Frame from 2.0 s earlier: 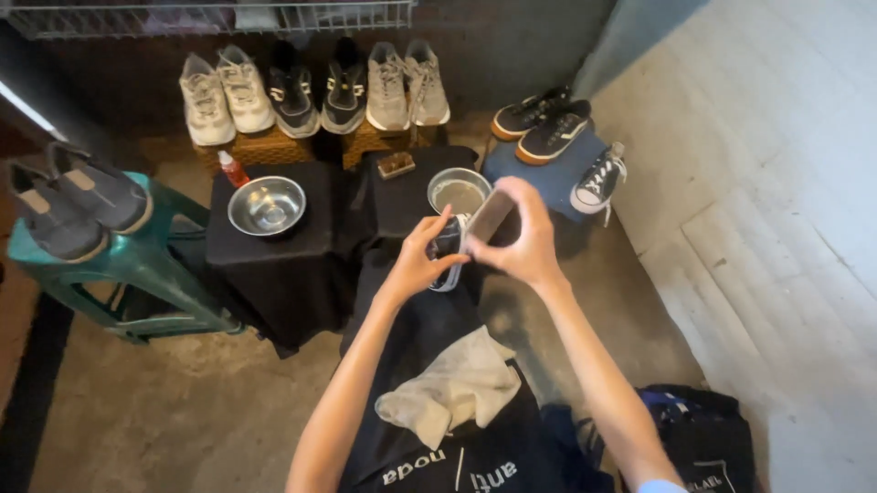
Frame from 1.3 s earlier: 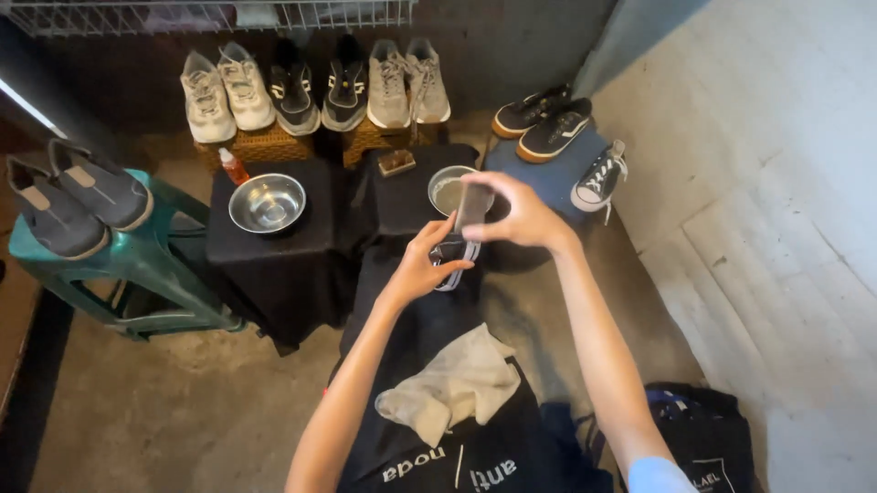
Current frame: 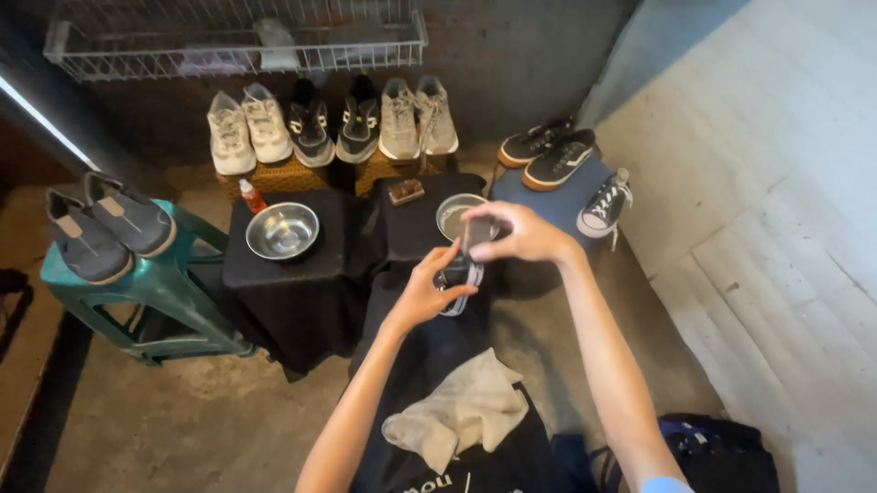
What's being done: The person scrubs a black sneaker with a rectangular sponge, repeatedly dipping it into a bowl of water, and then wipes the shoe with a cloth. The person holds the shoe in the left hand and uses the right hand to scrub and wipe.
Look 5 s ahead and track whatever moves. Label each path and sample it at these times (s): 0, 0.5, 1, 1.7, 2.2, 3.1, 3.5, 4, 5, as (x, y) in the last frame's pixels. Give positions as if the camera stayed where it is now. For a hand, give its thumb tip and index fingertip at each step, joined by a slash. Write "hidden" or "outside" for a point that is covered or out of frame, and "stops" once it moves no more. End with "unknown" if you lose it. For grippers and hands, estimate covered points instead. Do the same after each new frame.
left hand: (474, 293)/(460, 239) (475, 296)/(462, 244) (473, 295)/(459, 241) (472, 293)/(456, 242) (471, 292)/(454, 238) (472, 296)/(453, 239) (471, 296)/(452, 240) (471, 298)/(453, 242) (476, 302)/(440, 237)
right hand: (471, 259)/(464, 217) (470, 273)/(456, 229) (468, 262)/(462, 220) (462, 250)/(469, 214) (460, 244)/(469, 211) (459, 241)/(465, 215) (462, 262)/(444, 225) (459, 252)/(461, 218) (462, 282)/(441, 241)

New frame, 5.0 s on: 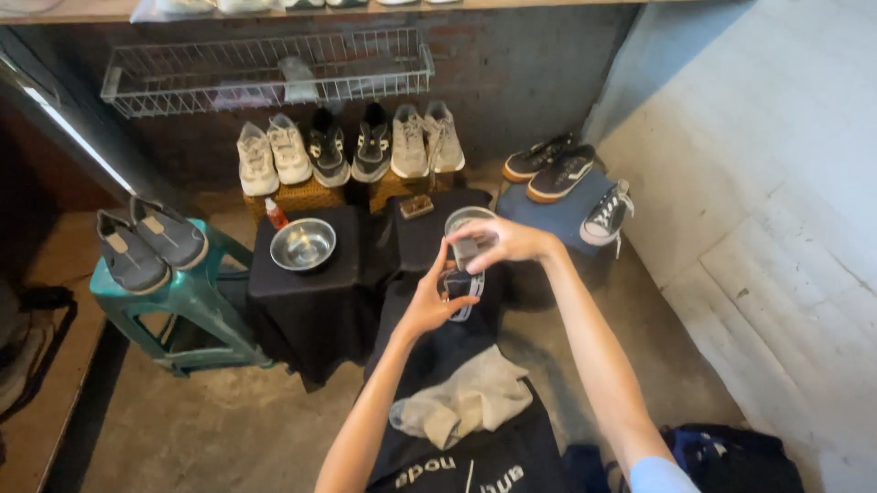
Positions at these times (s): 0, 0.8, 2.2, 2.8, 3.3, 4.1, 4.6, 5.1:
black sneaker with white sole: (462, 286) (449, 282) (436, 273) (438, 262) (444, 265) (460, 288) (452, 278) (446, 283)
rectangular scrubbing sponge: (470, 249) (473, 258) (426, 243) stops
beige cloth: (463, 397) (463, 397) (463, 397) (463, 397) (475, 383) (475, 288) (489, 296) (475, 298)
left hand: (478, 301)/(444, 241) (467, 290)/(439, 235) (453, 287)/(423, 239) (456, 268)/(422, 220) (459, 269)/(427, 220) (472, 292)/(450, 228) (478, 296)/(434, 234) (474, 302)/(436, 237)
right hand: (462, 278)/(444, 243) (463, 294)/(464, 234) (422, 267)/(415, 230) (495, 258)/(505, 249) (459, 369)/(453, 349) (454, 252)/(471, 246) (495, 234)/(489, 238) (454, 259)/(465, 255)

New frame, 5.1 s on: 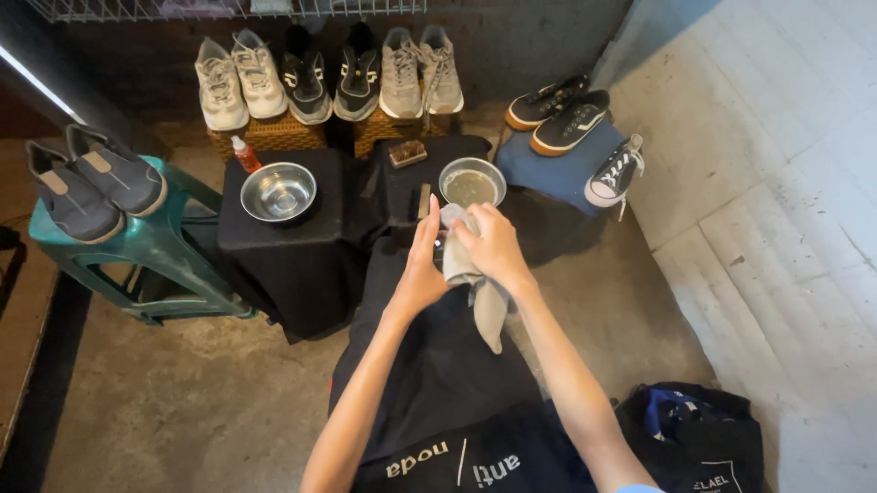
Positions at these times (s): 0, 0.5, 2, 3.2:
beige cloth: (474, 270) (481, 267) (469, 244) (484, 347)
left hand: (473, 275)/(433, 200) (484, 286)/(452, 209) (471, 276)/(417, 189) (451, 269)/(427, 206)
right hand: (453, 224)/(464, 219) (461, 229)/(463, 227) (447, 208)/(451, 194) (449, 311)/(453, 305)

